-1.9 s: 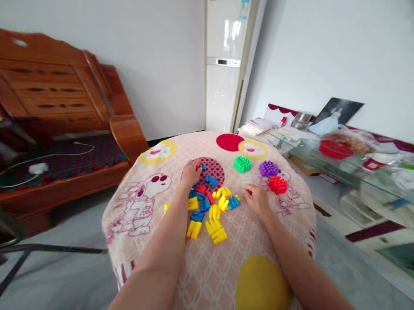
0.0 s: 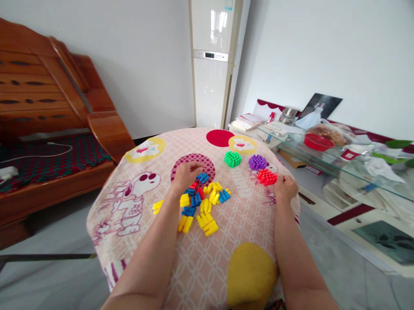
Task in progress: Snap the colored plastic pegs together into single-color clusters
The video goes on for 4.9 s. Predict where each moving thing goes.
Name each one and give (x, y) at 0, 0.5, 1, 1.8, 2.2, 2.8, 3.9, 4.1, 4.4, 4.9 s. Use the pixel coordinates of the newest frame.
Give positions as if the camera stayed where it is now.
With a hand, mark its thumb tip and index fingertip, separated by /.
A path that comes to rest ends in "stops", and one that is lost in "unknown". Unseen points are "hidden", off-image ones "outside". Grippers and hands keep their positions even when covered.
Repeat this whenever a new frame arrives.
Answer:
red peg block: (195, 185) (192, 184) (216, 180) (224, 183) (278, 178) (273, 181) hidden hidden hidden hidden
red peg block: (201, 192) (201, 192) (201, 192) (201, 192) (201, 192) (201, 192) (226, 183) (232, 183) (263, 179) (264, 183)
left hand: (201, 169)/(204, 169) (191, 188)/(196, 186) (218, 176)/(217, 175) (223, 178)/(220, 184) (216, 174)/(215, 178) (208, 172)/(208, 173) (227, 189)/(225, 186) (225, 188)/(225, 185) (210, 172)/(209, 172) (193, 165)/(192, 166)
right hand: (281, 175)/(278, 180) (240, 177)/(240, 184) (221, 187)/(223, 180) (225, 185)/(221, 181) (281, 180)/(279, 177) (277, 185)/(274, 183) (230, 186)/(228, 187) (238, 183)/(237, 182) (269, 180)/(268, 180) (271, 181)/(269, 180)

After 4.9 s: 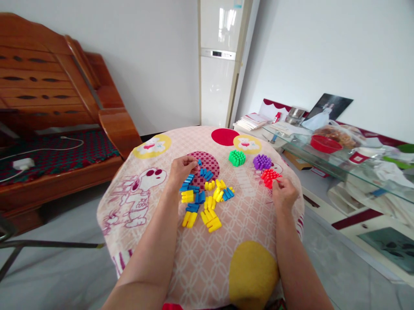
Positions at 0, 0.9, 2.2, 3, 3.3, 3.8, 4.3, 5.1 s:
blue peg block: (184, 187) (184, 187) (229, 183) (245, 170) stops
blue peg block: (228, 194) (228, 194) (228, 194) (228, 194) (228, 194) (228, 201) (243, 174) (243, 173)
left hand: (199, 163)/(197, 163) (185, 161)/(185, 160) (226, 183)/(231, 179) (193, 166)/(196, 161) (197, 168)/(201, 164) (194, 171)/(196, 168) (194, 170)/(196, 168) (183, 169)/(185, 166)
right hand: (275, 181)/(274, 180) (246, 187)/(244, 189) (232, 186)/(229, 182) (247, 172)/(247, 172) (247, 172)/(248, 170) (231, 203)/(236, 203) (244, 178)/(246, 180) (245, 178)/(246, 179)

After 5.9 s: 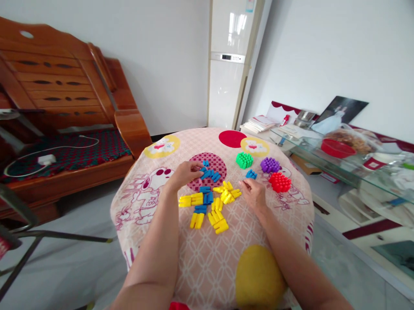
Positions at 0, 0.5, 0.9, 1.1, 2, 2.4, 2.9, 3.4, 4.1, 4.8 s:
blue peg block: (220, 181) (235, 177) (238, 174) (257, 169) (257, 176) (256, 176) hidden hidden hidden hidden
blue peg block: (205, 189) (205, 189) (205, 189) (205, 189) (205, 189) (205, 189) (208, 189) (208, 188) (207, 186) (209, 182)
left hand: (204, 174)/(205, 170) (232, 179)/(233, 173) (240, 179)/(236, 177) (234, 178)/(233, 176) (220, 168)/(219, 168) (209, 179)/(209, 176) (204, 191)/(208, 189) (205, 191)/(208, 189) (209, 186)/(208, 184) (211, 180)/(211, 177)
right hand: (241, 182)/(242, 188) (235, 184)/(236, 173) (238, 182)/(238, 170) (259, 172)/(258, 167) (260, 170)/(258, 180) (265, 171)/(261, 173) (257, 179)/(257, 169) (256, 179)/(255, 172) (242, 183)/(245, 180) (251, 175)/(251, 175)

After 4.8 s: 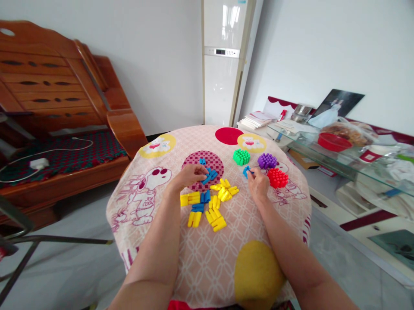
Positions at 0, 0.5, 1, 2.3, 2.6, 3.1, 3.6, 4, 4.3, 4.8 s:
blue peg block: (206, 180) (226, 179) (227, 177) (244, 173) (244, 173) hidden hidden hidden hidden hidden
blue peg block: (202, 161) (202, 161) (202, 161) (202, 161) (206, 164) (204, 178) (225, 175) (237, 177) (253, 174) (249, 175)
left hand: (207, 178)/(208, 176) (228, 177)/(223, 174) (230, 177)/(223, 174) (199, 165)/(201, 156) (206, 170)/(213, 169) (202, 182)/(207, 177) (222, 181)/(227, 172) (228, 180)/(231, 174) (212, 167)/(214, 164) (205, 167)/(207, 165)
right hand: (248, 171)/(248, 172) (226, 185)/(225, 177) (231, 179)/(230, 175) (245, 173)/(245, 171) (246, 174)/(244, 174) (243, 177)/(240, 179) (231, 181)/(230, 180) (242, 177)/(240, 177) (257, 176)/(256, 175) (252, 177)/(251, 175)

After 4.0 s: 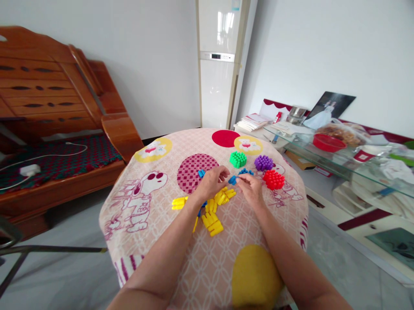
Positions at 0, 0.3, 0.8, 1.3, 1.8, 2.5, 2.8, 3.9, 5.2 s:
blue peg block: (233, 180) (249, 177) (245, 178) hidden hidden hidden hidden hidden hidden
blue peg block: (209, 179) (209, 179) (209, 179) (209, 179) (229, 182) (251, 177) (251, 177) hidden hidden
blue peg block: (202, 201) (202, 201) (202, 201) (202, 201) (202, 201) (202, 201) (202, 201) (225, 182) (228, 183)
left hand: (224, 183)/(228, 176) (208, 170)/(210, 167) (201, 171)/(204, 168) (212, 182)/(213, 178) (230, 183)/(231, 175) (218, 174)/(219, 170) (211, 174)/(212, 170) (228, 181)/(225, 178) (226, 182)/(229, 174)
right hand: (238, 179)/(237, 180) (253, 178)/(252, 177) (249, 179)/(247, 177) (247, 179)/(245, 177) (228, 184)/(226, 178) (250, 180)/(252, 174) (249, 180)/(253, 173) (225, 188)/(226, 176) (228, 189)/(227, 182)

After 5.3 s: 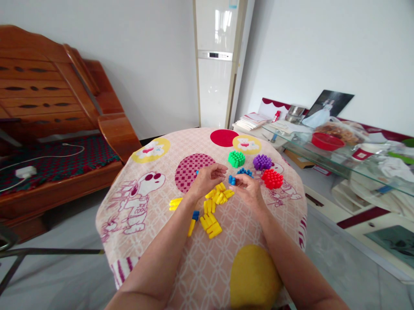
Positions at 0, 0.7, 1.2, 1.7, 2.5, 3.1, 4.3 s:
blue peg block: (197, 172) (197, 172) (197, 172) (197, 172) (198, 177) (201, 179) (235, 174)
blue peg block: (232, 180) (254, 178) (253, 179) hidden hidden hidden hidden
blue peg block: (195, 215) (195, 215) (195, 215) (195, 215) (236, 178) (243, 179) hidden
left hand: (224, 180)/(226, 172) (214, 172)/(213, 167) (202, 170)/(200, 165) (195, 174)/(199, 166) (203, 181)/(203, 177) (200, 177)/(202, 172) (226, 178)/(228, 174)
right hand: (231, 186)/(233, 179) (250, 180)/(255, 180) (251, 181)/(254, 175) (196, 211)/(194, 211) (238, 181)/(236, 178) (246, 181)/(244, 180) (239, 177)/(236, 175)

